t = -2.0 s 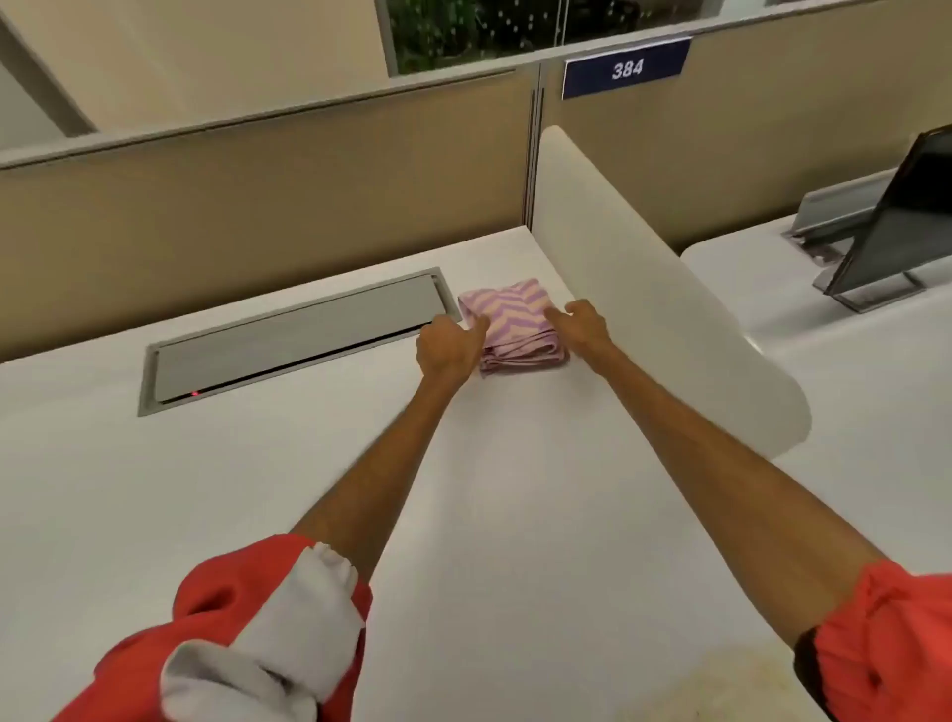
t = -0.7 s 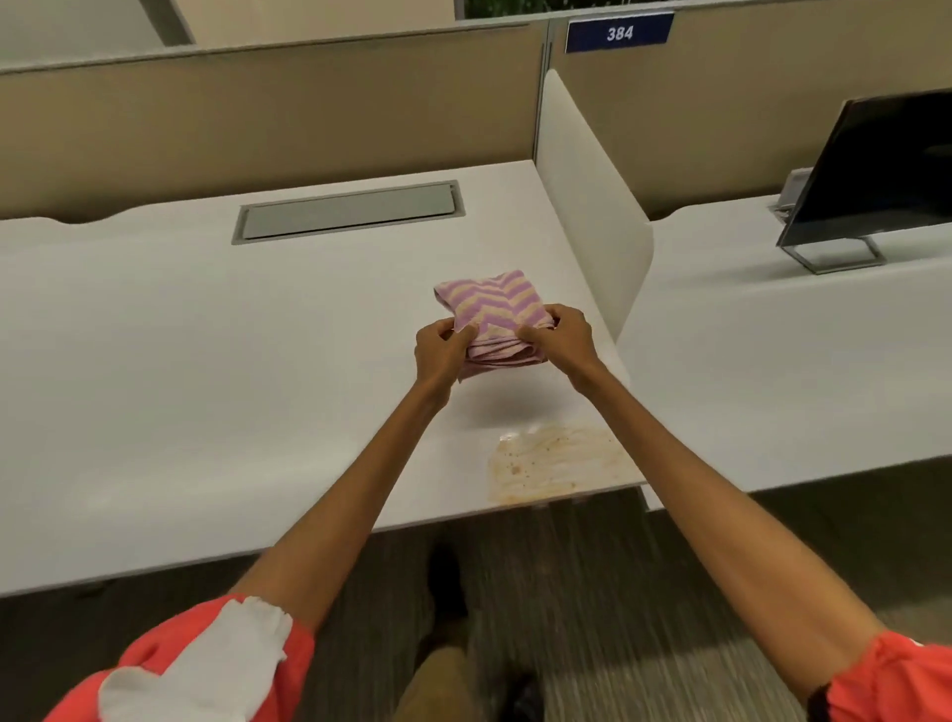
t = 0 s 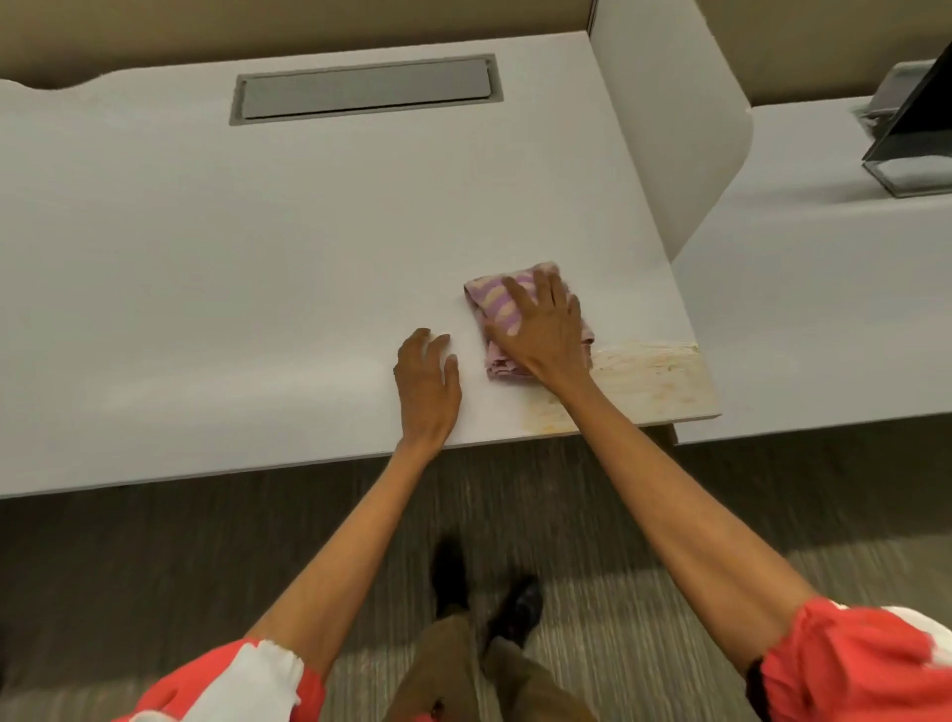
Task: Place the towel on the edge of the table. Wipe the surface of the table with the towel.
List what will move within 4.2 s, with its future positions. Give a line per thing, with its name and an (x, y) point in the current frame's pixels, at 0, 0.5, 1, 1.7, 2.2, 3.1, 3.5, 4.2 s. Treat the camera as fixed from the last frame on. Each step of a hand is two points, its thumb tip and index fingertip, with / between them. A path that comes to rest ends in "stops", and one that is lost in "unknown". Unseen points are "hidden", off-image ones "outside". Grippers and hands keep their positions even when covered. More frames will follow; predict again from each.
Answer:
pink chevron towel: (525, 320) (536, 326) (544, 353) (548, 374) (581, 376) (612, 371) (617, 366) (591, 386)
left hand: (449, 356)/(443, 336) (458, 359)/(443, 324) (457, 359)/(437, 325) (458, 361)/(435, 326) (459, 361)/(436, 326) (471, 359)/(448, 323) (477, 357)/(459, 322) (476, 357)/(458, 321)
right hand: (491, 318)/(512, 277) (509, 317)/(524, 281) (524, 354)/(531, 317) (530, 379)/(539, 340) (565, 368)/(575, 331) (596, 357)/(598, 324) (599, 345)/(604, 316) (563, 386)/(572, 364)

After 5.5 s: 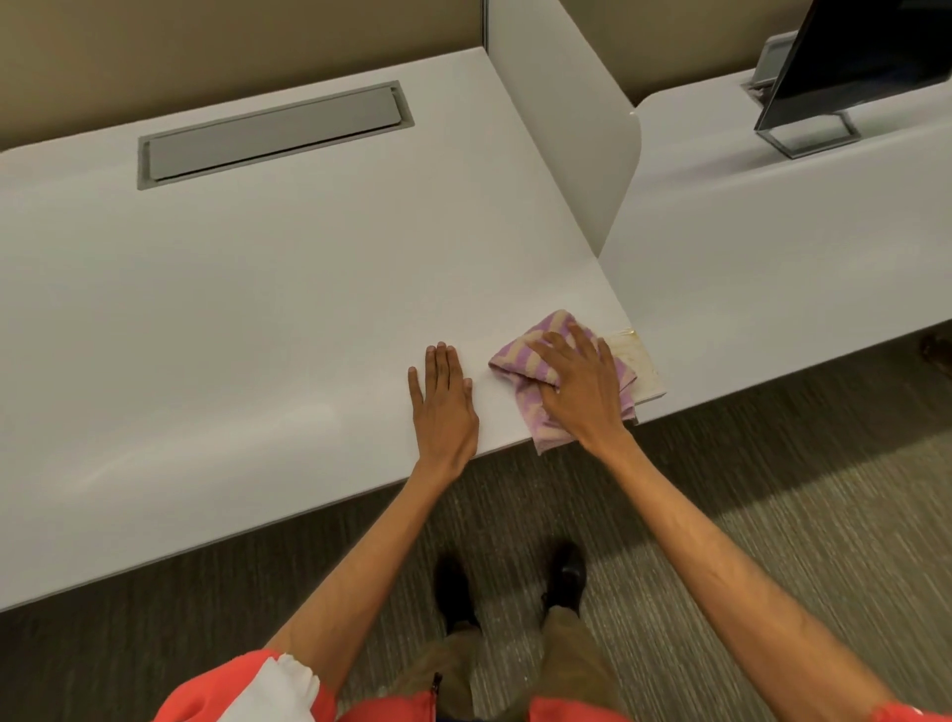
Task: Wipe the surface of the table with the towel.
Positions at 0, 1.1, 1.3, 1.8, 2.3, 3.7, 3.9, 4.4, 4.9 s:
pink chevron towel: (562, 377) (615, 356) (639, 361) (642, 378) (640, 380) (624, 310) (626, 319) (635, 340) (624, 320)
left hand: (463, 381)/(444, 348) (525, 368)/(505, 337) (525, 368)/(503, 336) (524, 367)/(502, 338) (534, 360)/(505, 335) (605, 326)/(577, 298) stops
right hand: (540, 378)/(536, 341) (593, 365)/(580, 338) (635, 374)/(608, 342) (620, 388)/(607, 359) (643, 418)/(616, 373) (640, 327)/(625, 294) (637, 342)/(626, 310) (644, 362)/(631, 332) (634, 333)/(618, 310)

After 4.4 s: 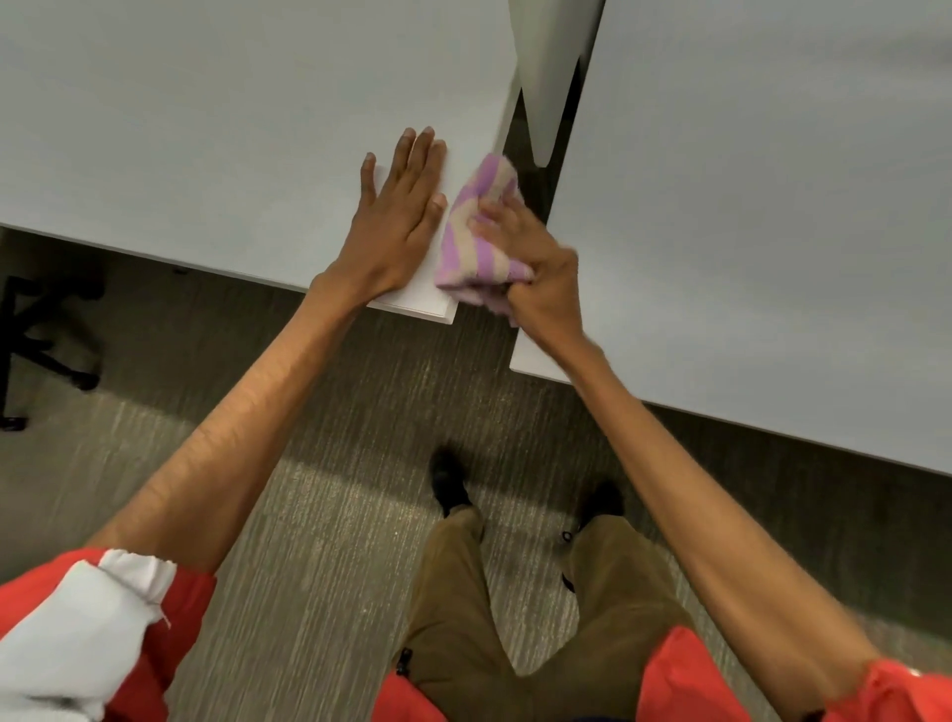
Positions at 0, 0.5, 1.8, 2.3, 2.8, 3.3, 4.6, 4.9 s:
pink chevron towel: (480, 238) (498, 209) (472, 272) (460, 318) (462, 311) (466, 267) (392, 315) (407, 315)
left hand: (439, 197)/(434, 144) (437, 196)/(434, 140) (439, 196)/(434, 142) (440, 196)/(437, 141) (438, 199)/(439, 143) (417, 192)/(409, 148) (308, 192)/(326, 152) (310, 209)/(327, 169)
right hand: (479, 275)/(481, 224) (496, 232)/(506, 194) (485, 251)/(484, 226) (481, 287)/(468, 287) (476, 307)/(475, 262) (481, 302)/(483, 234) (373, 342)/(374, 289) (400, 349)/(393, 296)

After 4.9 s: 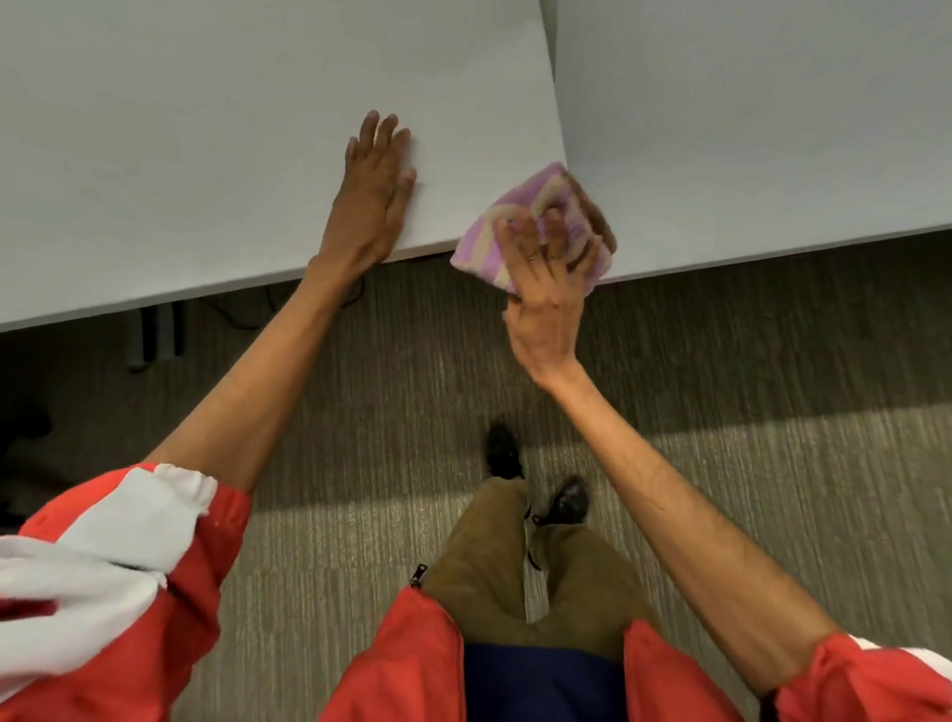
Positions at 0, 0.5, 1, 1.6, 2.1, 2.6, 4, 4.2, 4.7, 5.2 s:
pink chevron towel: (533, 234) (490, 245) (481, 240) (475, 239) (417, 242) (568, 216) (462, 124) (431, 203) (435, 88) (362, 167)
left hand: (409, 169)/(401, 134) (364, 194)/(358, 156) (359, 197)/(358, 160) (335, 196)/(323, 149) (317, 192)/(309, 148) (350, 190)/(350, 149) (304, 168)/(296, 128) (294, 167)/(289, 127) (274, 154)/(256, 116) (247, 145)/(256, 125)
right hand: (528, 272)/(519, 218) (475, 282)/(441, 236) (465, 274)/(403, 250) (443, 266)/(397, 257) (400, 275)/(353, 274) (537, 266)/(498, 251) (418, 138)/(413, 87) (399, 235)/(383, 181) (374, 75)/(400, 37) (307, 151)/(335, 105)

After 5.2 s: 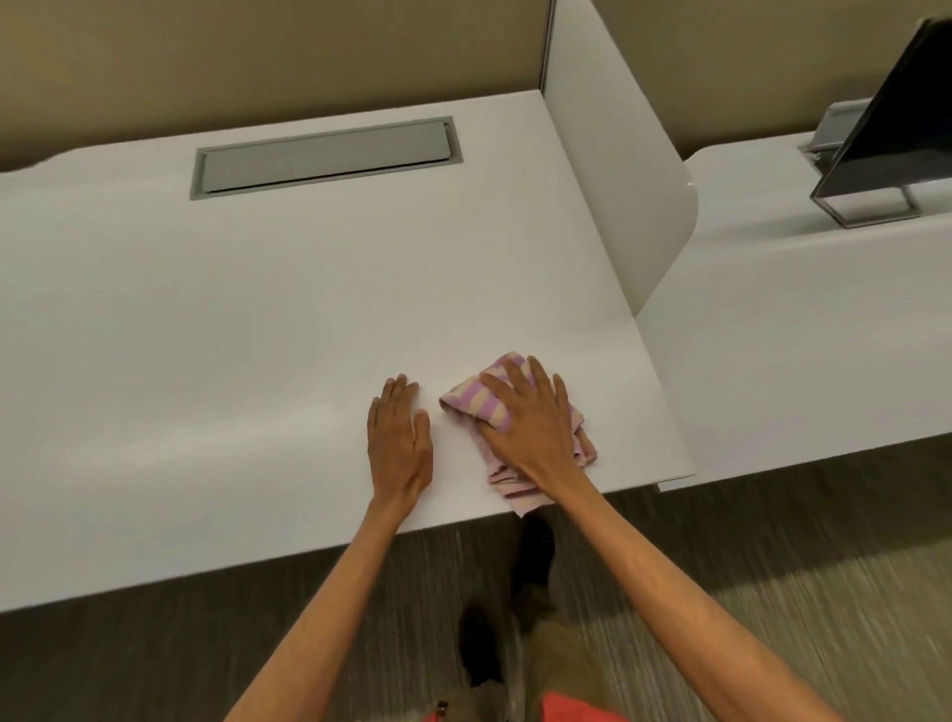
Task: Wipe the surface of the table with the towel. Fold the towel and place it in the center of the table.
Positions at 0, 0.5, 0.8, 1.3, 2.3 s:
pink chevron towel: (518, 429) (528, 426) (513, 346) (502, 231) (500, 113)
left hand: (416, 409)/(409, 384) (513, 394)/(482, 374) (505, 334)/(470, 314) (472, 220)/(461, 232) (485, 114)/(482, 126)
right hand: (476, 418)/(488, 376) (508, 405)/(504, 354) (527, 325)/(545, 264) (515, 213)/(523, 200) (509, 76)/(514, 84)

